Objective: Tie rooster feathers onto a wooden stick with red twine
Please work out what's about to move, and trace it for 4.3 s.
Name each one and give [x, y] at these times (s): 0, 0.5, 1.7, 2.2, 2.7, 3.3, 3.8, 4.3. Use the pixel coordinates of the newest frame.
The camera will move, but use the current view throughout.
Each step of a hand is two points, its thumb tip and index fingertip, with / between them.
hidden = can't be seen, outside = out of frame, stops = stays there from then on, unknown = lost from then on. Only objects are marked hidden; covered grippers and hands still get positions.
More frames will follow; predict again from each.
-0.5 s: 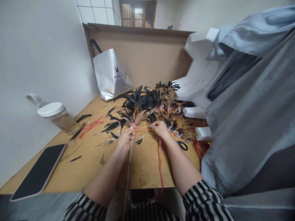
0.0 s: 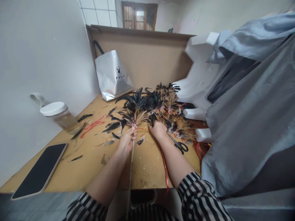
long red twine: [163, 156] [161, 151] [161, 151] [154, 160] [154, 160] [155, 160] [154, 161] [152, 161]
black feather tuft: [152, 119] [153, 117] [134, 118] stops
left hand: [136, 128]/[136, 128] [135, 128]/[135, 127] [138, 128]/[137, 130] [139, 129]/[139, 129] [139, 129]/[138, 129] [140, 128]/[139, 132] stops
right hand: [150, 126]/[154, 125] [156, 122]/[155, 124] [136, 129]/[138, 130] [138, 126]/[143, 129] [137, 127]/[142, 129] [138, 127]/[143, 131] [137, 129]/[141, 131] [137, 128]/[139, 131]

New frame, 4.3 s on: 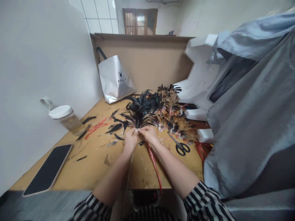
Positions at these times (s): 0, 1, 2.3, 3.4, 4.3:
long red twine: [154, 162] [155, 161] [155, 162] [158, 156] [158, 156]
left hand: [140, 129]/[139, 133] [144, 134]/[140, 125] [141, 129]/[141, 131] [138, 131]/[139, 128] [138, 130]/[138, 129]
right hand: [138, 129]/[140, 132] [139, 128]/[143, 131] [139, 129]/[141, 132] [161, 127]/[162, 128] [160, 123]/[162, 126]

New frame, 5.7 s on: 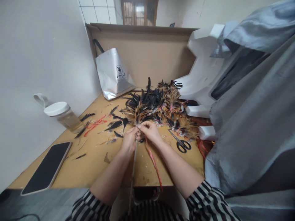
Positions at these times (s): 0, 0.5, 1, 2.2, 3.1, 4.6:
wooden stick with tied feathers: [138, 125] [140, 126] [140, 125] [139, 125] [144, 121] [145, 125]
long red twine: [153, 160] [153, 160] [157, 157] [155, 159] [163, 161] [161, 159]
left hand: [141, 127]/[139, 128] [144, 128]/[142, 129] [142, 128]/[142, 129] [143, 127]/[142, 131] [146, 128]/[148, 123] [148, 130]/[146, 127]
right hand: [137, 126]/[140, 128] [144, 126]/[148, 127] [141, 126]/[146, 128] [140, 126]/[144, 129] [145, 123]/[146, 128] [145, 126]/[146, 129]

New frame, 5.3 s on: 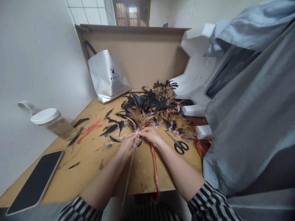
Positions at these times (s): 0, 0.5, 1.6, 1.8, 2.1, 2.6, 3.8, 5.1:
long red twine: [154, 162] [155, 164] [154, 161] [154, 161] [154, 161] [154, 161] [154, 161] [150, 166]
pale tan feather tuft: hidden hidden [157, 120] [150, 120] [150, 117] [136, 121] [141, 121] [137, 121]
right hand: [136, 132]/[141, 134] [138, 132]/[139, 134] [156, 128]/[158, 128] [153, 123]/[156, 127] [148, 123]/[151, 122] [138, 131]/[141, 129] [141, 129]/[143, 128] [136, 131]/[140, 134]

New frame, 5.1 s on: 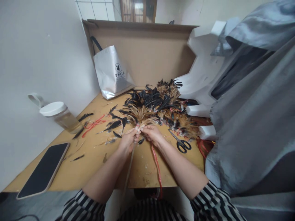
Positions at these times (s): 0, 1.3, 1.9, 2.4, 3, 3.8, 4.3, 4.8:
long red twine: [156, 160] [168, 167] [168, 170] [165, 170] [164, 164] [169, 151] [169, 139] [169, 139]
brown and black feather tuft: hidden hidden hidden hidden hidden [164, 116] [162, 116] [163, 110]
right hand: [140, 128]/[143, 131] [143, 125]/[145, 130] [143, 125]/[146, 130] [143, 128]/[143, 132] [141, 127]/[145, 131] [159, 124]/[158, 125] [161, 124]/[162, 123] [161, 118]/[162, 120]

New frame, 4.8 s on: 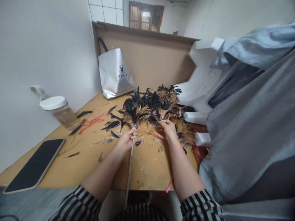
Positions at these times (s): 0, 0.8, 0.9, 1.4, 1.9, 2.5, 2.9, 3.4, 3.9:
wooden stick with tied feathers: [136, 126] [135, 126] [135, 126] [135, 127] [135, 130] [138, 132] [138, 133] [138, 129] [138, 130]
brown and black feather tuft: [162, 114] [166, 110] [166, 109] [142, 115] [134, 121] [135, 124] [135, 124] [143, 119] [140, 121]
left hand: [136, 129]/[134, 128] [135, 130]/[134, 128] [135, 130]/[134, 128] [136, 129]/[136, 128] [138, 129]/[135, 132] [139, 133]/[136, 134] [140, 135]/[137, 135] [140, 128]/[139, 131] [140, 129]/[141, 131]
right hand: [160, 122]/[160, 123] [167, 117]/[169, 119] [169, 117]/[171, 118] [146, 126]/[145, 127] [138, 132]/[137, 135] [138, 130]/[140, 131] [139, 133]/[140, 135] [146, 124]/[150, 126] [141, 128]/[144, 129]

